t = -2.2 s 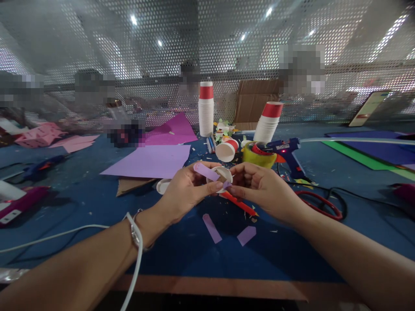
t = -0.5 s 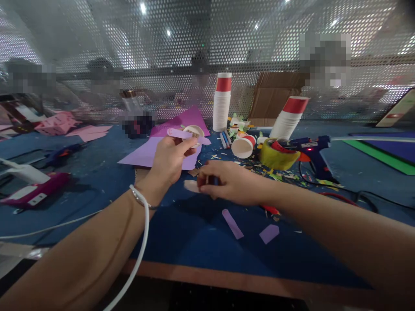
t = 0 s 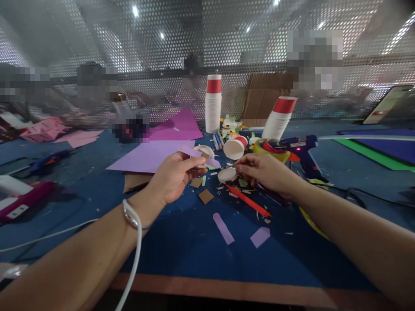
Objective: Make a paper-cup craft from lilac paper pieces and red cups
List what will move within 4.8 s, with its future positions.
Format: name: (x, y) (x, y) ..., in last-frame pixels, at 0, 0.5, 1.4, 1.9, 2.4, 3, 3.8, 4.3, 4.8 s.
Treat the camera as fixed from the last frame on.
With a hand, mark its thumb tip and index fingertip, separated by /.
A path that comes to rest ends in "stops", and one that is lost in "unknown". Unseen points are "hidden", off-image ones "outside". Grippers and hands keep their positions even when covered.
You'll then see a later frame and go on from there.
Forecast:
white cup base with lilac strip: (204, 155) (209, 160) (218, 177) (218, 179) stops
plain white cup base: (227, 175) (227, 177) (228, 178) (228, 180) (228, 181) (230, 180) (230, 182) (228, 185) (226, 181)
left hand: (209, 159)/(209, 155) (215, 164)/(212, 154) (235, 198)/(229, 171) (236, 199)/(230, 174) (237, 200)/(230, 177) (238, 192)/(235, 175) (237, 199)/(229, 177) (231, 183)/(225, 175) (229, 187)/(227, 173)
right hand: (233, 168)/(235, 171) (225, 179)/(227, 169) (235, 189)/(225, 168) (237, 191)/(225, 172) (234, 190)/(226, 172) (237, 190)/(224, 168) (235, 193)/(224, 171) (236, 192)/(217, 176) (234, 181)/(223, 175)

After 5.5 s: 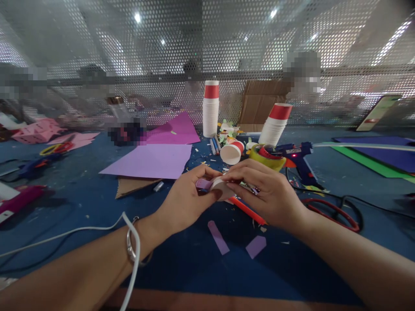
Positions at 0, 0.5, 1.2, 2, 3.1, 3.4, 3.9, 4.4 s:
white cup base with lilac strip: (214, 186) (214, 182) (220, 195) (222, 184) (221, 181) (222, 182) (221, 184) (222, 188)
left hand: (221, 192)/(223, 182) (226, 190)/(220, 176) (235, 208)/(218, 198) (232, 200)/(215, 203) (233, 195)/(217, 204) (231, 198)/(220, 205) (227, 198)/(218, 206) (226, 204)/(223, 203)
right hand: (232, 183)/(222, 183) (231, 183)/(229, 176) (232, 191)/(229, 184) (229, 191)/(226, 181) (232, 187)/(229, 180) (231, 191)/(231, 184) (229, 190)/(229, 182) (230, 193)/(224, 180)

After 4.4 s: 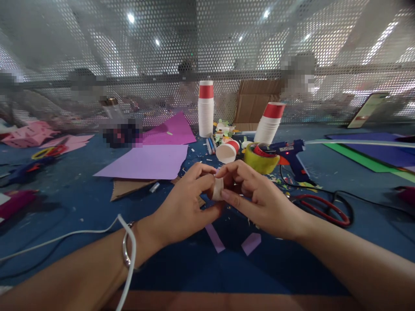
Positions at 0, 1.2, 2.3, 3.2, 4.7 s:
white cup base with lilac strip: (216, 187) (215, 191) (213, 199) (212, 187) (205, 171)
plain white cup base: (220, 187) (221, 196) (221, 201) (217, 194) (206, 170)
left hand: (220, 203)/(217, 203) (224, 187)/(223, 193) (217, 182)/(219, 191) (228, 200)/(213, 200) (214, 173)/(211, 173)
right hand: (224, 193)/(218, 180) (231, 186)/(218, 184) (231, 190)/(216, 190) (229, 186)/(221, 189) (222, 185)/(231, 197)

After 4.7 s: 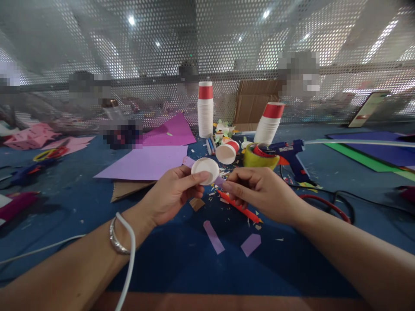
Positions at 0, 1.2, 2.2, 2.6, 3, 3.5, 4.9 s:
white cup base with lilac strip: (204, 172) (210, 183) (210, 179) (210, 177) (205, 189) (208, 197) (213, 187)
plain white cup base: (205, 171) (219, 185) (218, 183) (219, 182) (210, 189) (212, 197) (219, 186)
left hand: (213, 174)/(210, 174) (213, 170)/(223, 178) (223, 186)/(206, 196) (221, 181)/(208, 190) (211, 171)/(218, 188) (217, 178)/(215, 192) (218, 171)/(209, 179)
right hand: (221, 186)/(231, 198) (221, 199)/(219, 174) (221, 198)/(219, 178) (220, 194)/(220, 181) (221, 187)/(221, 172) (225, 181)/(222, 171) (220, 186)/(219, 178)

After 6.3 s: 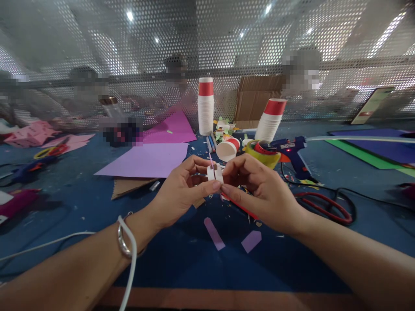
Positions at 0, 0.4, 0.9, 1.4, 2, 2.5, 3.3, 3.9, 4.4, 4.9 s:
white cup base with lilac strip: (211, 174) (211, 176) (210, 176) (213, 179) (213, 181) (215, 172) (208, 161) (206, 162) (205, 165) (197, 167)
plain white cup base: (218, 175) (218, 177) (216, 176) (217, 179) (217, 183) (220, 176) (209, 160) (207, 161) (206, 165) (197, 166)
left hand: (222, 183)/(214, 169) (221, 184)/(215, 172) (218, 186)/(215, 172) (220, 194)/(219, 175) (224, 193)/(224, 168) (220, 185)/(224, 161) (208, 161)/(211, 154) (208, 166)/(203, 160) (207, 165)/(200, 161) (204, 165)/(199, 161)
right hand: (222, 188)/(225, 179) (220, 192)/(222, 182) (220, 190)/(220, 186) (221, 188)/(222, 185) (220, 184)/(224, 180) (226, 178)/(230, 170) (219, 181)/(228, 189) (220, 181)/(231, 190) (219, 183)/(227, 191) (232, 182)/(234, 186)

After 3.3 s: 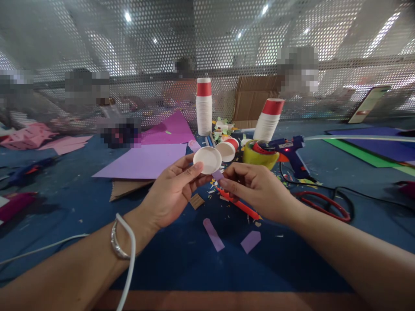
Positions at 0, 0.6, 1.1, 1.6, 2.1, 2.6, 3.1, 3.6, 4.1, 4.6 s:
white cup base with lilac strip: (207, 162) (205, 163) (204, 166) (196, 168) (198, 168) (204, 171) (205, 169) (213, 178) (216, 180) (218, 179)
plain white cup base: (207, 161) (205, 162) (204, 165) (196, 167) (198, 167) (204, 170) (205, 167) (216, 179) (218, 181) (220, 181)
orange-red pen: (241, 206) (241, 206) (241, 206) (241, 206) (241, 206) (240, 209) (239, 198) (251, 172) (250, 173) (246, 176)
left hand: (206, 162)/(210, 154) (206, 167)/(202, 161) (205, 165)/(198, 161) (203, 166)/(197, 162) (203, 167)/(201, 163) (209, 174)/(205, 164) (197, 164)/(203, 164) (214, 174)/(217, 174) stops
right hand: (218, 182)/(227, 190) (219, 182)/(230, 190) (218, 184)/(226, 191) (231, 183)/(233, 186) (251, 178)/(250, 181) (243, 202)/(229, 209) (240, 198)/(235, 199) (242, 176)/(243, 174) (241, 177)/(240, 175) (237, 179)/(236, 176)

